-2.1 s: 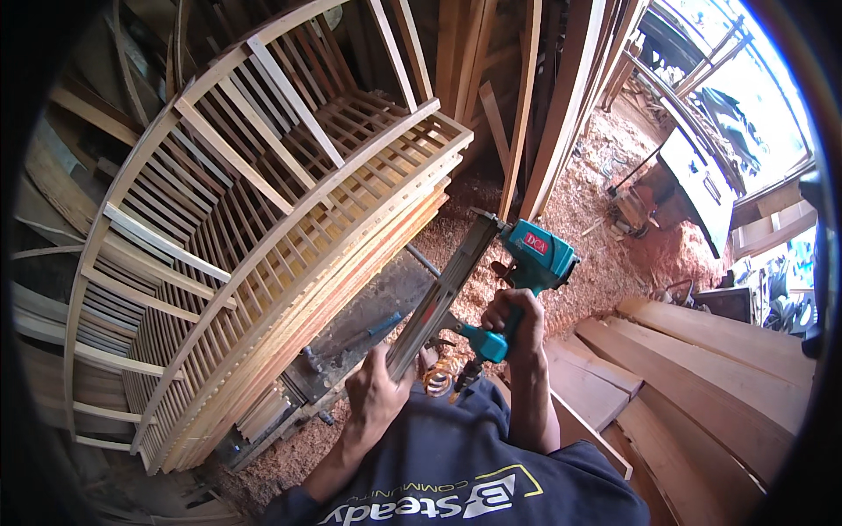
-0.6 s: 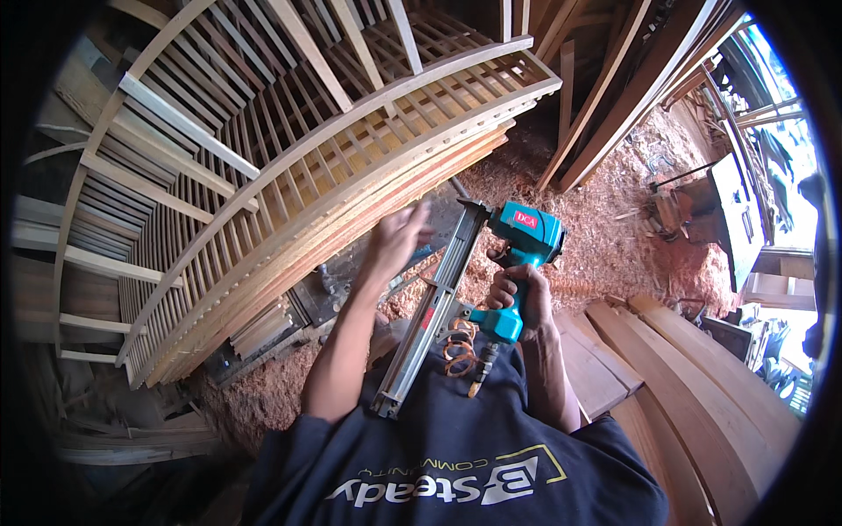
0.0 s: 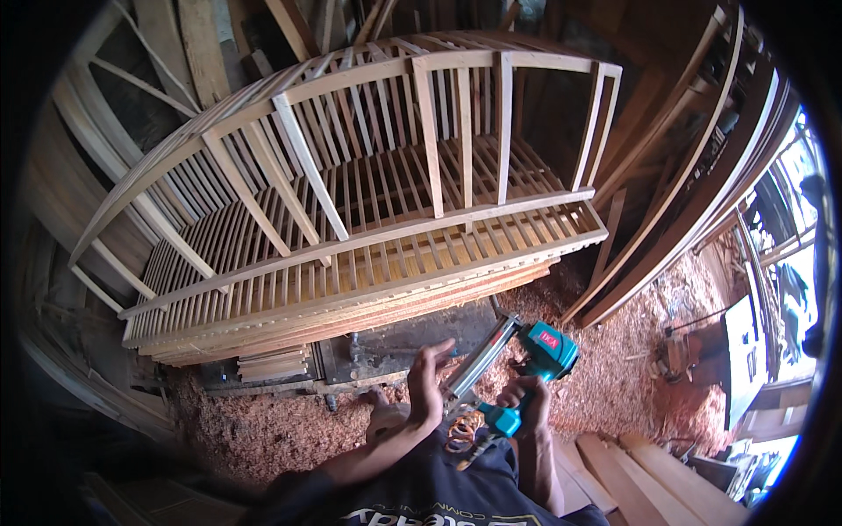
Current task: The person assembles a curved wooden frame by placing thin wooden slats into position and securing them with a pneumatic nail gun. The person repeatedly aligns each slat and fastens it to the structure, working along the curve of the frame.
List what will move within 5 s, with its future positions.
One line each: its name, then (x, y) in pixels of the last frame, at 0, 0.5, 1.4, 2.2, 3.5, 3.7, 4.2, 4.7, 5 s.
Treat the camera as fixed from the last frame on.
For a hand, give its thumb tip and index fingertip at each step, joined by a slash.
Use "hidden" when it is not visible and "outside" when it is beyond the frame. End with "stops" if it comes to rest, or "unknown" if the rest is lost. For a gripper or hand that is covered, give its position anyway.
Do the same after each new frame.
teal pneumatic nail gun: (529, 364) (555, 355) (508, 130) (491, 121) (485, 124) (487, 122) (499, 133) (556, 281) (534, 327)
left hand: (419, 352)/(442, 348) (424, 139)/(410, 126) (439, 103)/(448, 120) (437, 103)/(448, 123) (435, 104)/(449, 122) (436, 108)/(450, 120) (436, 106)/(444, 124) (432, 96)/(442, 126) (431, 96)/(443, 123)
right hand: (528, 376)/(526, 388) (546, 371)/(537, 358) (501, 182)/(505, 161) (480, 161)/(491, 156) (477, 168)/(490, 165) (474, 163)/(487, 161) (487, 177)/(497, 167) (529, 316)/(548, 291) (514, 363)/(526, 349)

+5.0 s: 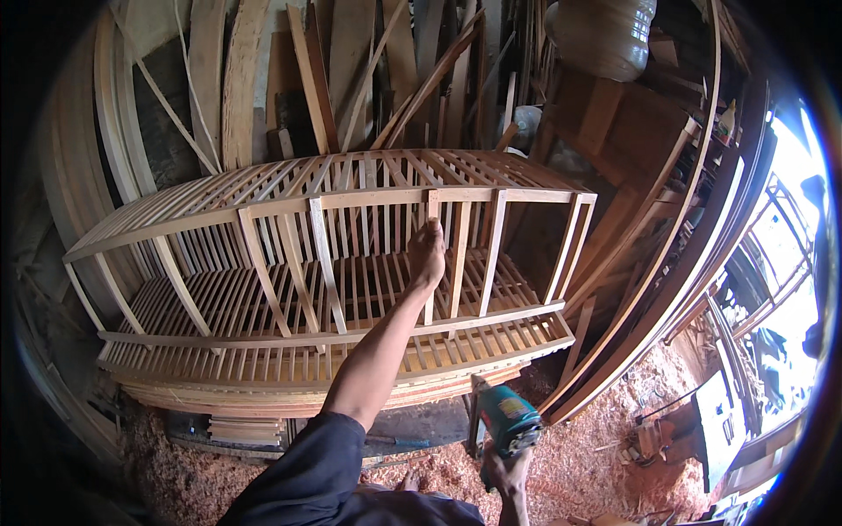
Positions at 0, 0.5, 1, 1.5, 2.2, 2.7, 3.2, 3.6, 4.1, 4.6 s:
teal pneumatic nail gun: (505, 419) (500, 465) (513, 465) (567, 323) (541, 238) (541, 238) (543, 238) (538, 240) (552, 253) (538, 244)
left hand: (435, 218)/(441, 242) (504, 261)/(487, 244) (489, 221)/(495, 236) (491, 221)/(496, 237) (492, 230)/(495, 235) (494, 229)/(494, 230) (493, 229)/(494, 231) (493, 232)/(496, 235) (495, 225)/(499, 238) (491, 233)/(502, 238)
right hand: (486, 449)/(497, 439) (485, 487)/(488, 487) (501, 484)/(501, 484) (549, 352)/(553, 346) (533, 274)/(537, 276) (533, 273)/(537, 272) (534, 274)/(537, 271) (531, 277)/(534, 274) (541, 287)/(542, 278) (532, 281)/(534, 276)

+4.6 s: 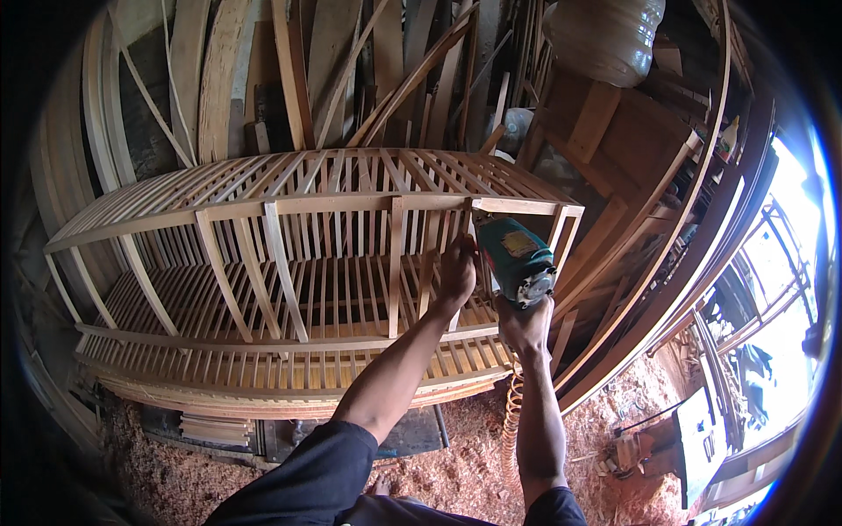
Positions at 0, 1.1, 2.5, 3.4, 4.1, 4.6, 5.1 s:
teal pneumatic nail gun: (514, 259) (585, 382) (581, 263) (590, 260) (587, 255) (596, 338) (583, 410)
left hand: (465, 243)/(477, 249) (464, 236)/(471, 250) (539, 249)/(538, 246) (541, 250)/(538, 249) (539, 251)/(539, 249) (529, 248)/(530, 247) (542, 234)/(532, 224)
right hand: (505, 299)/(509, 294) (562, 403)/(578, 388) (572, 288)/(574, 289) (582, 284)/(584, 282) (578, 280)/(581, 277) (583, 361)/(594, 348) (573, 427)/(573, 424)

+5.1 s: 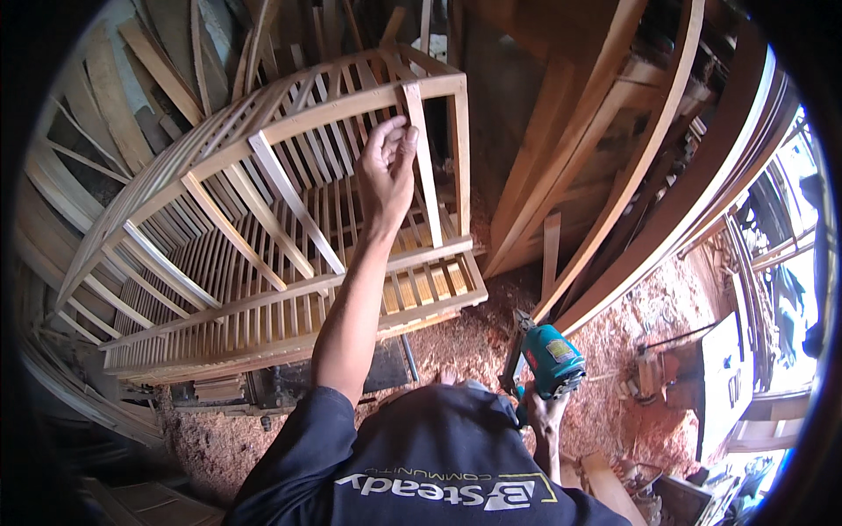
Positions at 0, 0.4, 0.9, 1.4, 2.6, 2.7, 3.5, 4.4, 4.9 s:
teal pneumatic nail gun: (547, 362) (561, 373) (519, 414) (477, 449) (467, 443) (486, 435) (475, 425) (550, 375) (514, 383)
left hand: (416, 133)/(407, 121) (476, 306)/(477, 292) (447, 457)/(439, 393) (415, 482)/(404, 437) (382, 418)/(398, 414) (396, 421)/(408, 418) (389, 246)/(387, 216) (415, 141)/(410, 135) (281, 175)/(311, 169)
right hand: (531, 384)/(533, 379) (527, 393)/(527, 381) (511, 427)/(496, 415) (473, 453)/(471, 465) (474, 445)/(467, 447) (482, 446)/(473, 430) (465, 445)/(470, 441) (542, 393)/(544, 391) (510, 405)/(514, 404)

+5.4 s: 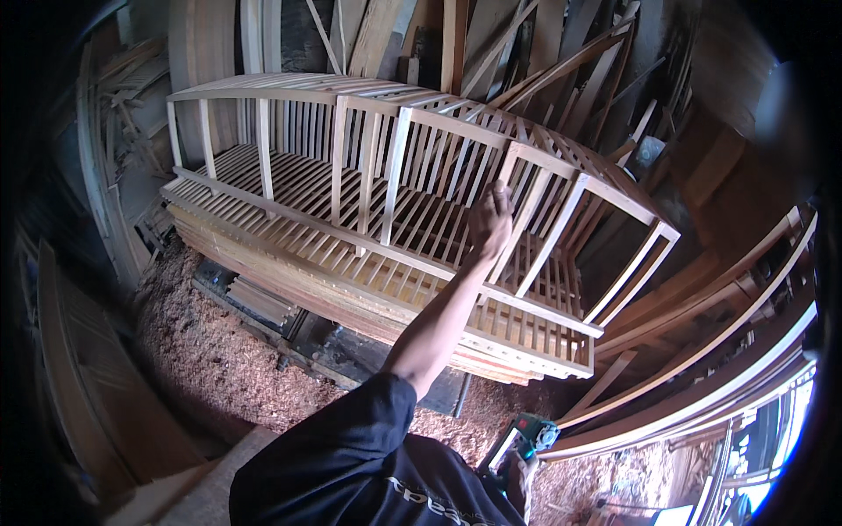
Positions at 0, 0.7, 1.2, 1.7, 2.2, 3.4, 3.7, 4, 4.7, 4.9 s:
teal pneumatic nail gun: (528, 441) (460, 454) (458, 451) (466, 455) (466, 457) (443, 415) (424, 288) (366, 160) (369, 163) (364, 167)
left hand: (499, 187)/(508, 200) (407, 166)/(412, 164) (400, 168)/(397, 158) (335, 133)/(351, 159) (344, 142)/(351, 156) (350, 148)/(363, 164) (359, 150)/(365, 171) (372, 161)/(377, 180) (361, 157)/(375, 171) (362, 157)/(372, 172)
right hand: (511, 452)/(512, 455) (437, 458)/(443, 457) (436, 458)/(440, 461) (443, 463)/(449, 463) (447, 467)/(450, 468) (418, 425)/(432, 424) (374, 319)/(397, 302) (336, 187)/(350, 186) (337, 188)/(357, 179) (334, 192)/(350, 186)

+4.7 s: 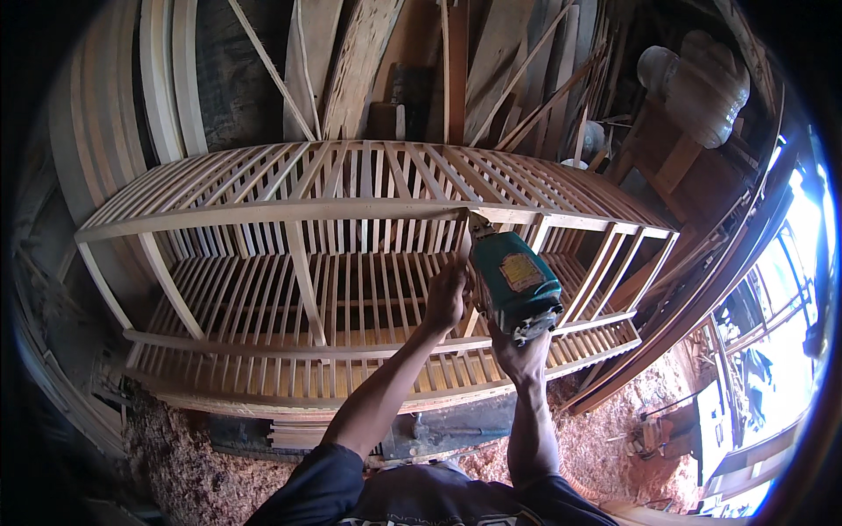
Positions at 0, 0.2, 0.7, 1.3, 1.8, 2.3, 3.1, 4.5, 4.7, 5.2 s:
teal pneumatic nail gun: (514, 281) (514, 288) (517, 295) (520, 295) (514, 283) (517, 285) (549, 379) (533, 498) (533, 510) (496, 501)
left hand: (464, 265)/(468, 272) (462, 265)/(467, 275) (464, 265)/(467, 278) (461, 265)/(467, 272) (463, 264)/(468, 278) (462, 265)/(468, 273) (465, 259)/(470, 275) (322, 436)/(325, 438) (321, 430)/(321, 436) (314, 444)/(314, 446)
right hand: (491, 321)/(501, 301) (491, 327)/(500, 312) (491, 336)/(502, 316) (492, 334)/(503, 313) (493, 317)/(500, 314) (493, 323)/(504, 309) (517, 403)/(534, 392) (528, 507)/(536, 504) (529, 513)/(538, 509) (511, 509)/(521, 503)

